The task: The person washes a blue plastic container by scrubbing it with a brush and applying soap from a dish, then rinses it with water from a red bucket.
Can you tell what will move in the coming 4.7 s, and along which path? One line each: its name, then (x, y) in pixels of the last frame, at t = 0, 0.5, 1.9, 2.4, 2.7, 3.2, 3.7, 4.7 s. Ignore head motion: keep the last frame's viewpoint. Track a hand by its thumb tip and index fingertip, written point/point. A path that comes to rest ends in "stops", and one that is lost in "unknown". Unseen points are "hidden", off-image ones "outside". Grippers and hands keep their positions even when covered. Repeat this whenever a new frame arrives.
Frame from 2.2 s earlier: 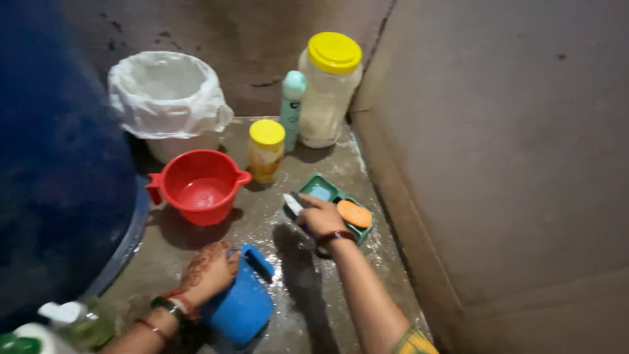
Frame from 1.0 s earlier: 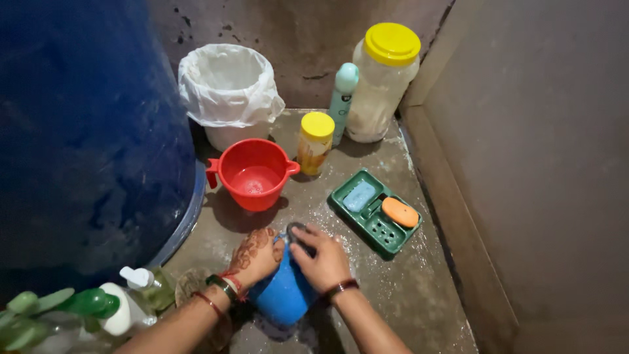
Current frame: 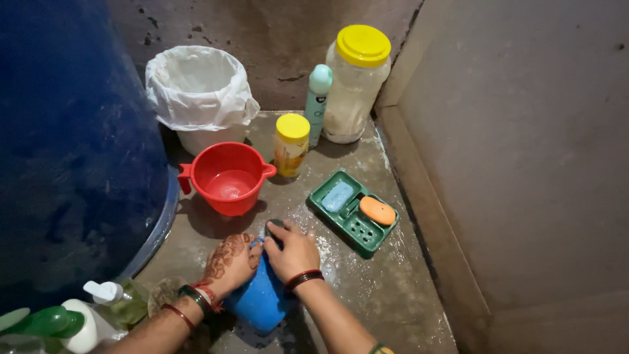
dark scrub brush with white and blue bristles: (278, 235) (275, 245) (288, 243) (295, 256) (290, 249) (280, 243) (271, 245) (268, 242)
right hand: (267, 242)/(270, 225) (267, 243)/(270, 231) (285, 224)/(278, 221) (290, 267)/(286, 246) (289, 259)/(284, 238) (275, 256)/(271, 236) (267, 248)/(265, 230) (262, 246)/(263, 227)

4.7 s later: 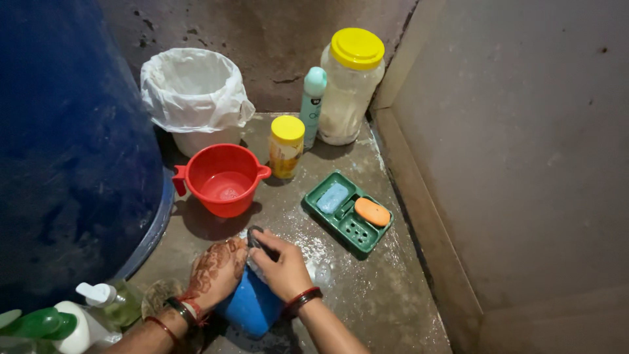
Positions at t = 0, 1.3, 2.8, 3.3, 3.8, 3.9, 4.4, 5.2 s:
blue plastic mug: (250, 299) (250, 300) (247, 308) stops
dark scrub brush with white and blue bristles: (260, 247) (263, 249) (263, 254) (270, 270) (264, 254) (259, 240) (266, 245) (262, 246)
left hand: (243, 252)/(241, 249) (246, 251)/(246, 245) (248, 257)/(244, 223) stops
right hand: (255, 251)/(256, 231) (259, 246)/(261, 230) (260, 276)/(257, 248) (261, 285)/(260, 256) (260, 270)/(258, 244) (255, 257)/(253, 234) (260, 259)/(262, 238) (256, 263)/(255, 239)

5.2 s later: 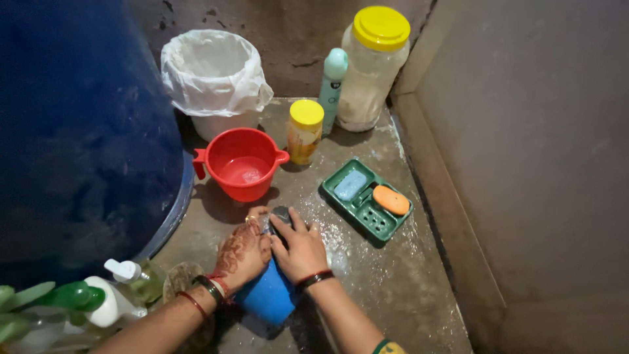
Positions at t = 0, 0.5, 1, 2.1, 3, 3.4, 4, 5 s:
blue plastic mug: (265, 289) (264, 287) (264, 285) (264, 282) (271, 279) (270, 281) (271, 263) (255, 249)
dark scrub brush with white and blue bristles: (281, 227) (288, 243) (300, 224) (291, 233) (291, 223) (284, 228) (318, 239) (265, 256)
left hand: (270, 234)/(265, 205) (265, 237)/(262, 210) (255, 241)/(258, 219) (257, 239)/(259, 218) (269, 233)/(265, 232) (268, 234)/(263, 234) (264, 240)/(266, 198) (229, 242)/(240, 226)
right hand: (275, 243)/(274, 220) (281, 265)/(281, 234) (292, 244)/(287, 225) (287, 246)/(284, 233) (283, 237)/(284, 210) (278, 242)/(276, 214) (316, 222)/(299, 208) (252, 261)/(262, 230)

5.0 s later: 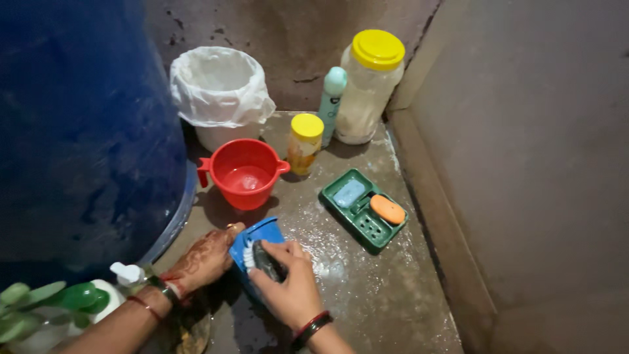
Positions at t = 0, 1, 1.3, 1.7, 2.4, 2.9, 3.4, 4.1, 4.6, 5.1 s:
blue plastic mug: (255, 258) (252, 264) (244, 266) (254, 264) (269, 256) (271, 259) (273, 262) (274, 256) stops
dark scrub brush with white and blue bristles: (265, 264) (251, 222) (243, 227) (252, 237) (287, 261) (291, 244) (289, 213) (300, 266) (299, 251) (297, 229)
left hand: (231, 250)/(241, 235) (229, 248)/(233, 237) (225, 249)/(233, 239) (227, 248)/(238, 236) (262, 233)/(267, 222) (264, 233)/(275, 220) (264, 230)/(264, 213) (272, 228)/(275, 220) stops
right hand: (253, 268)/(263, 238) (239, 227)/(257, 206) (234, 231)/(249, 212) (239, 241)/(257, 223) (282, 284)/(276, 236) (287, 266)/(276, 226) (284, 242)/(271, 201) (301, 285)/(282, 244) (297, 273)/(293, 232) (296, 254)/(287, 220)

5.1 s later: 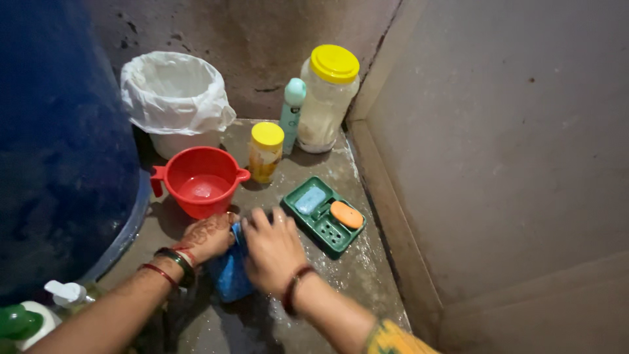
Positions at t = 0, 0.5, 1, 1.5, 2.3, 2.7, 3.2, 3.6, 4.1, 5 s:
blue plastic mug: (232, 265) (230, 265) (228, 264) (233, 261) (233, 263) (229, 264) (235, 268) (237, 250) (243, 264) (244, 262)
dark scrub brush with white and blue bristles: (258, 236) (252, 217) (245, 225) (252, 255) (260, 259) (250, 255) (259, 280) (252, 249) (255, 230) (250, 228)
left hand: (232, 236)/(236, 225) (229, 235)/(232, 225) (225, 237)/(227, 222) (233, 238)/(235, 227) (233, 236)/(234, 228) (227, 239)/(233, 227) (229, 240)/(233, 224) (219, 262)/(239, 249) (226, 230)/(229, 230) (224, 230)/(226, 246)
right hand: (257, 260)/(248, 228) (247, 244)/(242, 216) (240, 256)/(235, 220) (245, 272)/(243, 233) (246, 273)/(247, 233) (237, 272)/(240, 233) (251, 303)/(246, 260) (247, 263)/(249, 230) (248, 234)/(252, 213) (241, 231)/(244, 210)

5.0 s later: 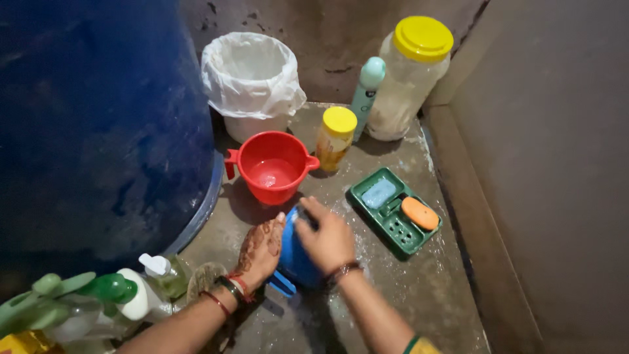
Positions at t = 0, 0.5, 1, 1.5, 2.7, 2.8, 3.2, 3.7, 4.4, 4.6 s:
blue plastic mug: (298, 252) (305, 254) (298, 256) (288, 256) (300, 262) (300, 264) (288, 268) (291, 261) (297, 266) (286, 238)
dark scrub brush with white and blue bristles: (308, 219) (314, 213) (311, 214) (303, 219) (316, 221) (316, 219) (299, 227) (305, 222) (315, 230) (307, 225)
left hand: (281, 218)/(281, 233) (282, 223)/(283, 237) (280, 220)/(280, 232) (279, 216)/(277, 235) (288, 222)/(282, 234) (288, 219)/(286, 236) (279, 216)/(281, 235) (280, 213)/(279, 229) (282, 233)/(293, 246) (289, 206)/(303, 214)
right hand: (299, 222)/(303, 200) (303, 213)/(306, 198) (299, 213)/(306, 199) (296, 220)/(305, 197) (312, 220)/(312, 205) (308, 225)/(308, 207) (296, 239)/(300, 206) (304, 233)/(308, 202) (308, 229)/(301, 217) (305, 244)/(307, 206)

